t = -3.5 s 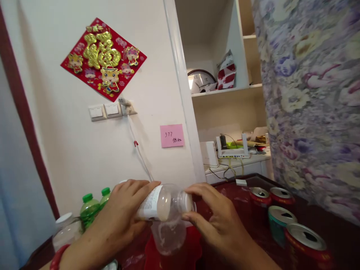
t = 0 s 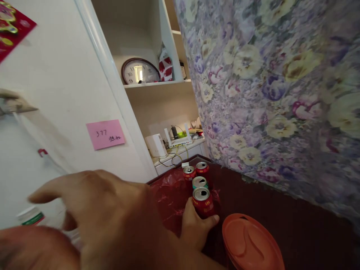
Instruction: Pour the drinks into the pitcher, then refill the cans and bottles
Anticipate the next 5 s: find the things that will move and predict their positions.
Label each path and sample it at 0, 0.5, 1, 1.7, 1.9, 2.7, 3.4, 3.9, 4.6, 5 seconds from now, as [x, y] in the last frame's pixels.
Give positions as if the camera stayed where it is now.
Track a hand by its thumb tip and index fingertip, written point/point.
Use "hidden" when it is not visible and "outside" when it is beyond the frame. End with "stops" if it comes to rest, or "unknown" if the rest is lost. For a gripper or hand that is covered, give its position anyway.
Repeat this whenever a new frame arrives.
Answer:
red can with yellow lettering: hidden [70, 258] outside [36, 220] [39, 219] [40, 218] [42, 216] [45, 216] [47, 213] [48, 213]

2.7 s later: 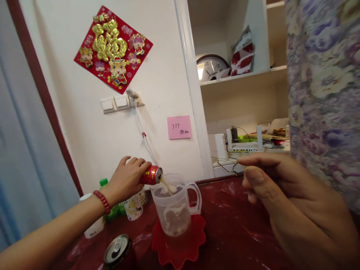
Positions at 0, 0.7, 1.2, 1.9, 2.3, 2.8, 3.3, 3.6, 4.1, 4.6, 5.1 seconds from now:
red can with yellow lettering: [148, 175] [150, 174] [150, 175] [151, 174] [152, 174] [159, 177] [162, 181] stops
left hand: [141, 179]/[151, 168] [140, 177]/[153, 167] [140, 175]/[153, 166] [142, 172]/[154, 165] [142, 169]/[155, 164] [148, 171]/[164, 168] [157, 177]/[171, 175] [157, 179]/[171, 176] [158, 180]/[173, 178] stops
right hand: [247, 171]/[240, 162] [247, 170]/[239, 162] [248, 169]/[240, 164] [245, 167]/[239, 162] [246, 168]/[238, 162] [246, 169]/[239, 164] [244, 169]/[237, 165] [242, 169]/[235, 164] [240, 170]/[235, 167] [240, 168]/[234, 169] [238, 169]/[234, 172]

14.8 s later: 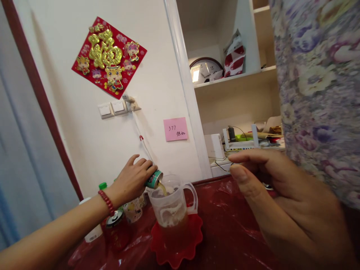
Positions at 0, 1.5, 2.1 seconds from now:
left hand: [143, 178]/[157, 171] [150, 174]/[162, 173] [150, 174]/[163, 173]

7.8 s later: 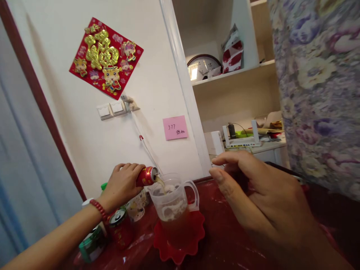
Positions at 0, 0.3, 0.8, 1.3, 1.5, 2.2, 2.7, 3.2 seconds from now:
red can with yellow lettering: [144, 176] [145, 176] [147, 176] [149, 176] [149, 176] [152, 176] [154, 176] [155, 178]
left hand: [140, 182]/[146, 170] [138, 180]/[147, 169] [138, 180]/[149, 168] [139, 178]/[151, 168] [139, 177]/[152, 168] [141, 174]/[156, 168] [142, 173]/[157, 168] [143, 175]/[159, 170]

